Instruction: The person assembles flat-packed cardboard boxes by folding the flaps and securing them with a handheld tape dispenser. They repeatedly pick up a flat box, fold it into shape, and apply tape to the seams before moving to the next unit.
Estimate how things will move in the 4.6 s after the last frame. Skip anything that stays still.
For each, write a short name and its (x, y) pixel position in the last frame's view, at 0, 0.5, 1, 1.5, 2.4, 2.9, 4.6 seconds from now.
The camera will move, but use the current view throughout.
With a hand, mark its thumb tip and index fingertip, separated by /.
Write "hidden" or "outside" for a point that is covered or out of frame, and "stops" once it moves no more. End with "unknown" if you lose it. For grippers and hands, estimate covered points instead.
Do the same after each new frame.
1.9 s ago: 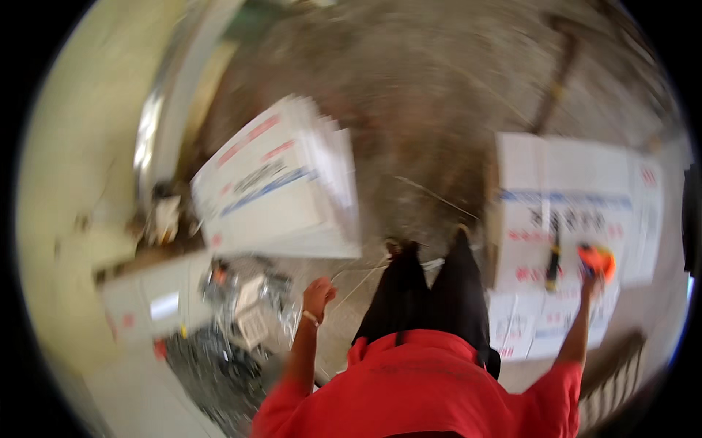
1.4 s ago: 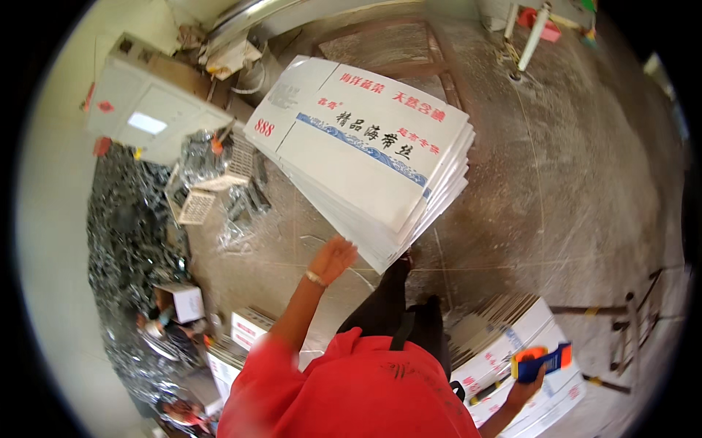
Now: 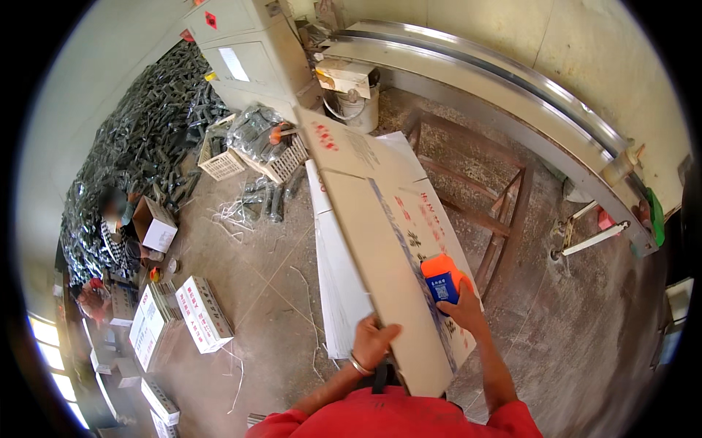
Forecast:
orange and blue tape dispenser: (444, 279) (480, 296) (552, 292) (559, 253) (599, 307) (472, 287) (474, 312)
white printed cardboard box: (386, 246) (421, 232) (425, 244) (398, 226) (383, 263) (400, 265) (379, 265)
left hand: (401, 325)/(400, 316) (425, 244)/(445, 188) (407, 248)/(436, 223) (396, 301)/(397, 299) (262, 202)/(267, 198) (326, 257)/(337, 215) (351, 230)/(351, 207)
right hand: (441, 304)/(458, 287) (457, 340)/(492, 305) (523, 324)/(556, 312) (536, 277)/(576, 250) (577, 312)/(589, 311) (455, 310)/(481, 292) (450, 345)/(463, 318)

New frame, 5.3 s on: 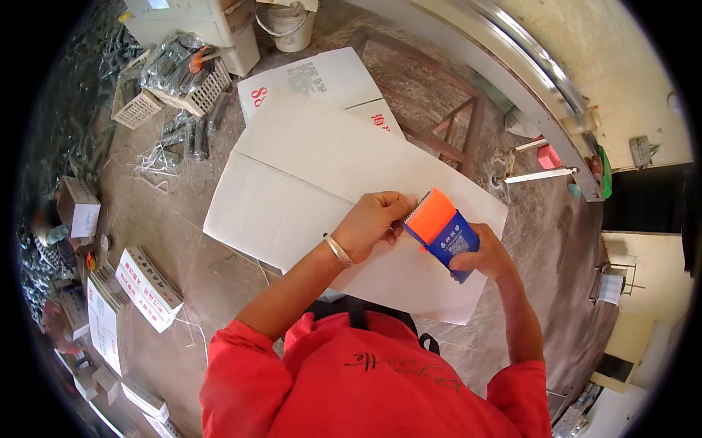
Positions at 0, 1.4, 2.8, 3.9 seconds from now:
orange and blue tape dispenser: (443, 233) (334, 186) (480, 276) (225, 160)
white printed cardboard box: (351, 206) (363, 224) (370, 213) (94, 150)
left hand: (412, 194)/(413, 216) (253, 139)/(219, 131) (466, 230)/(463, 190) (150, 248)/(139, 250)
right hand: (450, 264)/(442, 244) (347, 212)/(351, 202) (478, 268)/(483, 261) (227, 195)/(249, 172)

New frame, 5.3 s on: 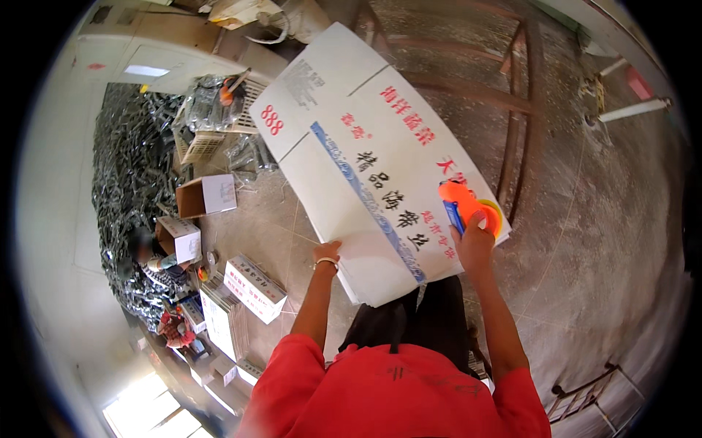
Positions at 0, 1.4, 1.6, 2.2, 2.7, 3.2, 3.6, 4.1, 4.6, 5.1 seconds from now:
orange and blue tape dispenser: (469, 209) (358, 176) (326, 143) (265, 5) hidden (436, 202) (418, 237) (420, 285) (404, 307) (382, 211)
white printed cardboard box: (373, 166) (361, 134) (348, 144) (363, 141) (364, 126) (373, 185) (362, 191) (373, 153) (358, 183) (366, 181)
left hand: (337, 246)/(331, 246) (295, 265)/(294, 249) (279, 310)/(277, 309) (189, 223)/(166, 204) (191, 193)/(186, 193) (230, 245)/(224, 227) (261, 251)/(268, 216) (277, 90)/(275, 91) (235, 134)/(237, 122) (259, 154)/(248, 131)
right hand: (455, 232)/(476, 221) (376, 251)/(387, 192) (365, 242)/(381, 153) (281, 60)/(287, 6) (643, 129)/(664, 126) (436, 240)/(455, 209) (417, 269)/(436, 239) (414, 354)/(444, 299) (388, 352)/(424, 303) (383, 254)/(401, 232)

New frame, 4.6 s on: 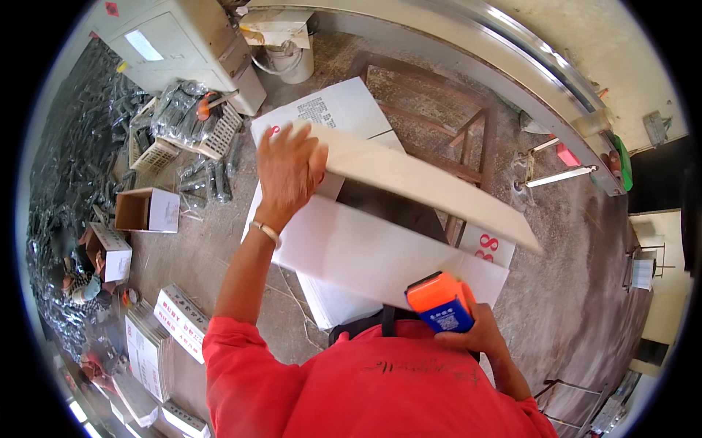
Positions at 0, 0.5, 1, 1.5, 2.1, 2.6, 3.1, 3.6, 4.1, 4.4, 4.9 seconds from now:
orange and blue tape dispenser: (442, 303) (436, 234) (440, 238) (329, 203) (329, 199) (518, 273) (525, 292) (508, 284) (515, 264) (417, 197) (325, 247)
white printed cardboard box: (384, 219) (371, 226) (369, 226) (355, 233) (361, 233) (412, 241) (420, 242) (400, 229) (382, 230) (202, 203) (99, 223)
left hand: (321, 151)/(313, 141) (317, 177)/(307, 152) (406, 204)/(417, 221) (246, 163)/(250, 173) (280, 167)/(259, 159) (288, 162)/(256, 147) (465, 233)/(455, 198) (467, 229)/(456, 195) (281, 176)/(259, 187) (94, 185)/(81, 200) (248, 303)/(234, 303)
right hand: (439, 337)/(452, 300) (443, 260)/(442, 250) (450, 263)/(445, 250) (339, 220)/(347, 213) (327, 209)/(334, 203) (523, 290)/(517, 279) (534, 311)/(530, 299) (492, 286)/(495, 283) (509, 251)/(504, 249) (390, 206)/(393, 202) (327, 262)/(340, 253)

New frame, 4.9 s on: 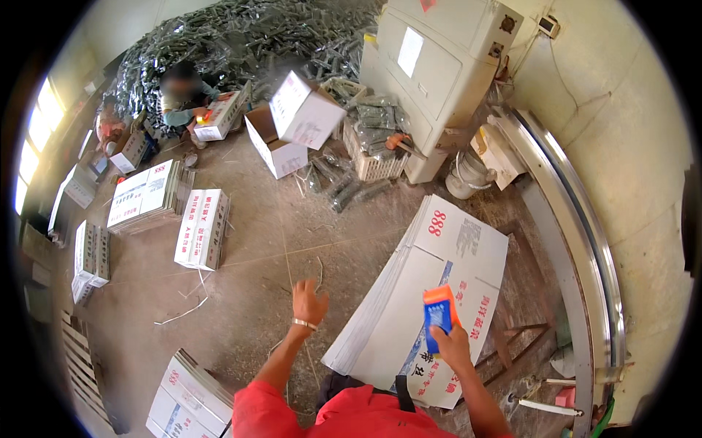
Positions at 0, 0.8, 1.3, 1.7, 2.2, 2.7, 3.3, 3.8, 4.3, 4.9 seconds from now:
orange and blue tape dispenser: (441, 319) (474, 402) (469, 388) (477, 358) (539, 346) (526, 391) (574, 344) (570, 291) (538, 404) (510, 356)
white printed cardboard box: (305, 109) (240, 120) stops
white printed cardboard box: (439, 296) (442, 306) (450, 312) (517, 322) (501, 319) (476, 324) (473, 310) (466, 319) (471, 326) (487, 322)
left hand: (325, 295)/(315, 282) (362, 340)/(351, 329) (368, 339)/(360, 338) (433, 336)/(431, 332) (524, 316)/(547, 294) (506, 357)/(514, 351) (464, 389)/(464, 387) (483, 286)/(494, 264) (431, 276)/(446, 248) (460, 345)/(433, 304)
right hand: (436, 329)/(441, 330) (464, 401)/(467, 409) (460, 385)/(463, 394) (466, 358)/(469, 365) (519, 360)/(535, 359) (506, 418)/(527, 396) (557, 357)/(579, 349) (551, 308)/(574, 306) (513, 402)/(526, 405) (496, 372)/(516, 365)

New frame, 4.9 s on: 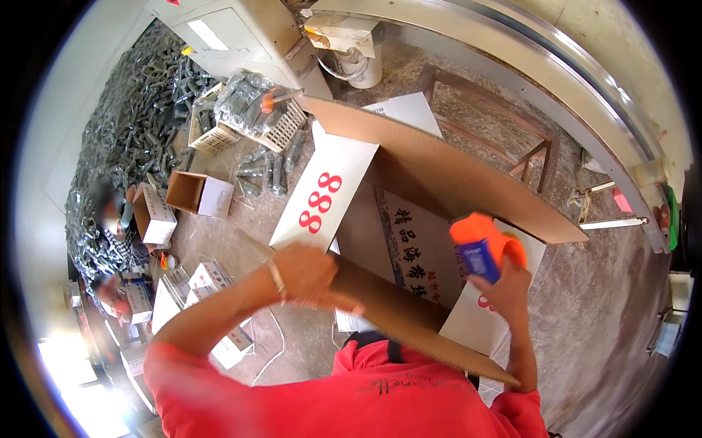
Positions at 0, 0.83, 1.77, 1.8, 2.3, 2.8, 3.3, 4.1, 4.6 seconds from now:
orange and blue tape dispenser: (485, 249) (455, 324) (456, 270) (456, 271) (413, 250) (341, 227) (343, 226) (512, 309) (517, 317)
white printed cardboard box: (406, 241) (389, 241) (373, 248) (374, 249) (369, 251) (377, 248) (382, 262) (431, 266) (431, 269)
left hand: (358, 310)/(311, 277) (413, 156)/(394, 147) (398, 220)/(406, 220) (405, 221)/(418, 230) (344, 205)/(350, 213) (307, 194)/(299, 188) (309, 180)/(285, 172) (468, 251)/(455, 217) (463, 250)/(454, 217)
right hand: (476, 280)/(502, 253) (449, 358)/(464, 331) (462, 295)/(458, 280) (461, 296)/(458, 281) (419, 276)/(424, 263) (343, 242)/(354, 231) (352, 244)/(365, 237) (523, 333)/(524, 316) (518, 331)/(526, 329)

